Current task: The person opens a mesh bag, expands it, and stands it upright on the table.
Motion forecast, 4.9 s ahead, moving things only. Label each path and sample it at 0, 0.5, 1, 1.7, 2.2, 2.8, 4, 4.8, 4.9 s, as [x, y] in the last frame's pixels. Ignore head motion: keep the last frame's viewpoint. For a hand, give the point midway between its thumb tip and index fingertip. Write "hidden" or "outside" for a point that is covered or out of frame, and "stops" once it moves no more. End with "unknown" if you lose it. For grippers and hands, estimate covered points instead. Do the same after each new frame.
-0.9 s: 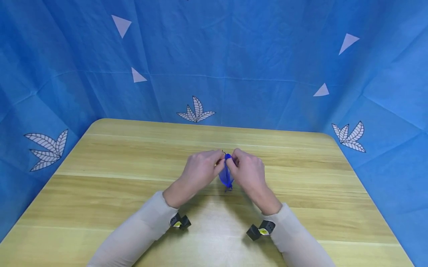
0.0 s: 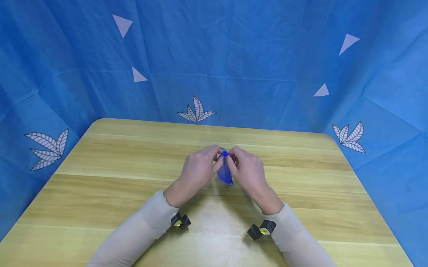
blue mesh drawstring bag: [225, 169] [223, 164] [224, 155] [225, 151] [224, 152] [225, 162] [218, 163] [224, 169] [227, 169]
left hand: [222, 155] [219, 153] [219, 153] [219, 153] [220, 152] [219, 154] [216, 149] [221, 156] [223, 157]

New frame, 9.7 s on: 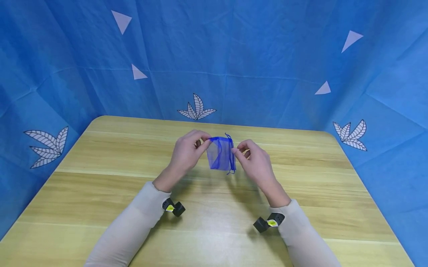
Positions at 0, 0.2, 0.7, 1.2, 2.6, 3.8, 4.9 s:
blue mesh drawstring bag: [221, 154] [220, 151] [220, 148] [224, 152] [226, 148] [226, 158] [222, 167]
left hand: [212, 140] [211, 139] [208, 136] [207, 148] [212, 159] [210, 148] [220, 152]
right hand: [236, 149] [237, 148] [236, 151] [242, 149] [245, 142] [237, 146] [229, 153]

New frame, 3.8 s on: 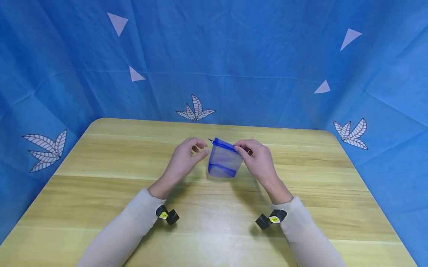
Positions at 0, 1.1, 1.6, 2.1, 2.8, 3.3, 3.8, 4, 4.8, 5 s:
blue mesh drawstring bag: [225, 159] [221, 168] [220, 170] [226, 164] [228, 164] [229, 166] [228, 166] [224, 167] [221, 166] [220, 167]
left hand: [209, 149] [219, 153] [219, 156] [221, 160] [228, 172] [231, 175] [230, 171] [228, 166] [219, 162] [218, 163]
right hand: [236, 147] [228, 154] [228, 158] [233, 154] [235, 156] [235, 160] [234, 155] [230, 160] [232, 165] [232, 164]

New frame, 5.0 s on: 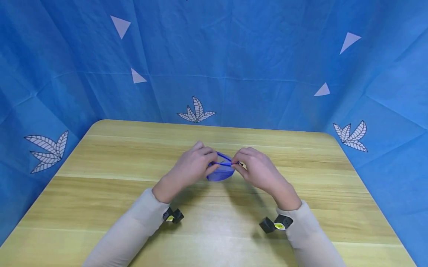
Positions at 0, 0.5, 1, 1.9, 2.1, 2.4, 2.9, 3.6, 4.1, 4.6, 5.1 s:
blue mesh drawstring bag: [221, 168] [231, 179] [224, 177] [222, 172] [222, 172] [222, 173] [222, 168] [222, 169] [222, 167] [223, 168] [220, 173]
left hand: [219, 164] [221, 173] [222, 169] [221, 165] [220, 164] [218, 158] [216, 159] [213, 157] [216, 155] [222, 160] [221, 160]
right hand: [233, 166] [235, 163] [234, 170] [235, 164] [236, 164] [237, 164] [236, 164] [237, 161] [236, 158] [227, 158] [228, 158]

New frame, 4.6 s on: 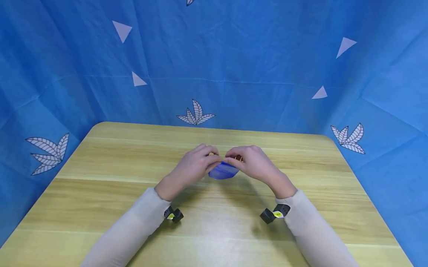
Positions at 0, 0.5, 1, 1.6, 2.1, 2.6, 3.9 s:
blue mesh drawstring bag: [223, 170] [220, 175] [223, 185] [227, 171] [227, 167] [224, 165] [224, 163]
left hand: [222, 162] [220, 162] [223, 170] [226, 180] [225, 169] [223, 158] [215, 150]
right hand: [226, 160] [227, 160] [229, 163] [232, 154] [228, 153] [235, 162] [239, 158]

